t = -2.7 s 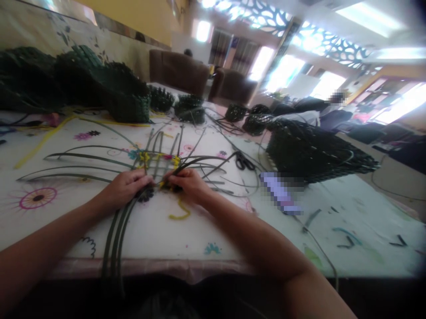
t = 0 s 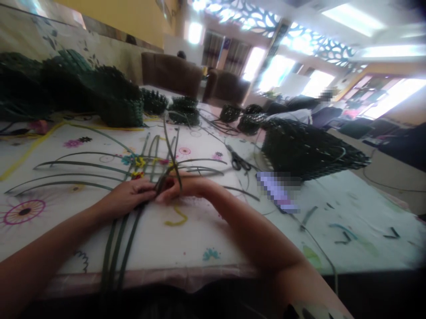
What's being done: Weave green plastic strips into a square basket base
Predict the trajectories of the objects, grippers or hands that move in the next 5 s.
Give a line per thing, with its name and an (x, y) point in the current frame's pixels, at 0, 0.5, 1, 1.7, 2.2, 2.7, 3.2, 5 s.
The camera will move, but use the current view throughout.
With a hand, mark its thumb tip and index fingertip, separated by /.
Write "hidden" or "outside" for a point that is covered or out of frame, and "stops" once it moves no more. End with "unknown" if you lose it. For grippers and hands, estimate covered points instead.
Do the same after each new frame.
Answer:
woven green strip basket base with yellow ties: (150, 174) (152, 174) (152, 175) (152, 172) (152, 174) (152, 172) (150, 175) (131, 170)
long thin green plastic strip: (216, 180) (235, 208) (232, 221) (229, 247) (235, 261) (233, 262) (196, 160) (195, 121)
right hand: (154, 204)/(164, 196) (172, 199)/(169, 196) (172, 197)/(170, 197) (170, 198)/(159, 189) (169, 198)/(165, 195) (169, 197)/(167, 195) (181, 151)/(188, 156) (247, 55)/(245, 60)

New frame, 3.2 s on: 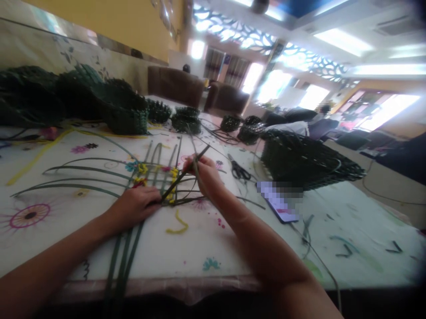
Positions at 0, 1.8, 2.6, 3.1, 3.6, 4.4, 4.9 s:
woven green strip basket base with yellow ties: (153, 183) (134, 177) (133, 175) (150, 176) (136, 174) (134, 177) (134, 177)
long thin green plastic strip: (198, 168) (198, 131) (180, 245) (176, 243) (187, 256) (204, 227) (217, 230)
left hand: (158, 202)/(156, 207) (141, 196)/(138, 201) (139, 200)/(137, 203) unknown
right hand: (184, 160)/(191, 164) (246, 75)/(244, 79) (165, 204)/(145, 207) (161, 211)/(155, 216) (170, 202)/(171, 208) (185, 173)/(181, 178) (177, 176)/(178, 177)

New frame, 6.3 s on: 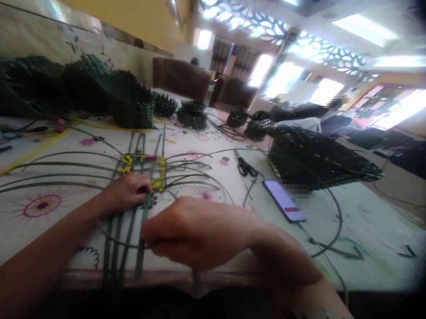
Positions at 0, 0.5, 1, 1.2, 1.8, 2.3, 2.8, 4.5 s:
woven green strip basket base with yellow ties: (142, 171) (141, 171) (142, 172) (141, 172) (145, 173) (148, 173) (148, 175) (161, 173)
long thin green plastic strip: (136, 246) (252, 155) (234, 157) (232, 155) (233, 161) (229, 163) (220, 172) (238, 174)
left hand: (148, 193)/(145, 197) (149, 193)/(146, 197) (147, 194)/(146, 196) (147, 193)/(145, 196) (154, 192)/(146, 196) (155, 191)/(150, 194) (156, 187)/(150, 192) (148, 191)/(153, 192)
right hand: (156, 242)/(162, 259) (275, 113)/(263, 111) (166, 179)/(156, 182) (169, 179)/(163, 182) (174, 185)/(168, 191) (158, 195)/(158, 193) (153, 196)/(159, 200) (167, 193)/(170, 197)

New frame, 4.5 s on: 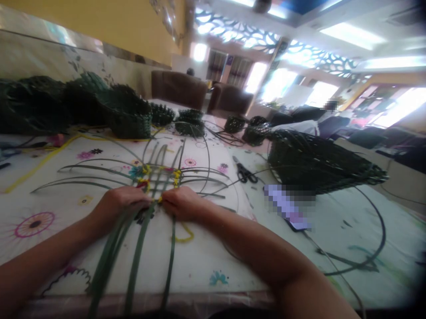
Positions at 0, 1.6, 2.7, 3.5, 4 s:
left hand: (145, 203)/(151, 203) (150, 199)/(148, 204) (140, 199)/(142, 179) (150, 172)/(149, 166) (148, 171)/(150, 167)

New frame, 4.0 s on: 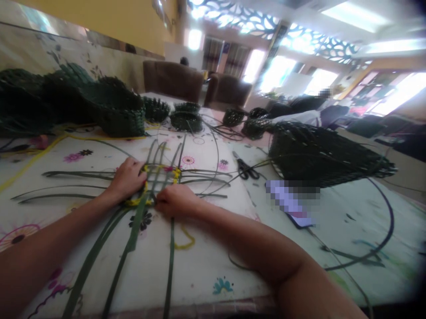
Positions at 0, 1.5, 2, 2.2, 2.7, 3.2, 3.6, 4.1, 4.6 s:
long thin green plastic strip: (234, 179) (237, 180) (237, 178) (236, 178) (233, 172) (231, 173) (233, 174) (239, 188) (240, 213)
left hand: (143, 172)/(145, 166) (162, 202)/(157, 199) (160, 200)/(157, 198) (160, 203)/(158, 203) stops
right hand: (157, 205)/(161, 208) (151, 206)/(160, 206) (168, 204)/(165, 206) (165, 204)/(164, 207) (162, 199)/(162, 201) (169, 189)/(167, 193) (181, 196)/(176, 201) (178, 195)/(174, 196) (164, 219)/(167, 223)

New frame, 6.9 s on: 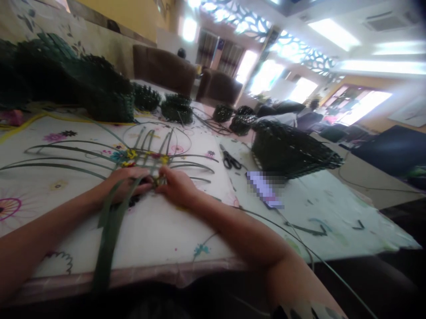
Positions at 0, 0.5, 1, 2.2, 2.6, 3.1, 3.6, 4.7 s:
long thin green plastic strip: (253, 214) (250, 208) (249, 204) (243, 198) (241, 195) (239, 197) (241, 200) (244, 197)
left hand: (152, 185)/(146, 187) (151, 185)/(146, 187) (152, 187)/(158, 189) (158, 177)/(152, 182) (158, 178)/(153, 183) (157, 181)/(153, 186) (158, 179)/(154, 184) (154, 189)/(151, 190)
right hand: (156, 187)/(157, 177) (162, 183)/(158, 187) (165, 187)/(163, 191) (161, 191)/(160, 187) (163, 186)/(163, 189) (168, 188)/(161, 190) (165, 187)/(164, 191) (162, 188)/(166, 193)

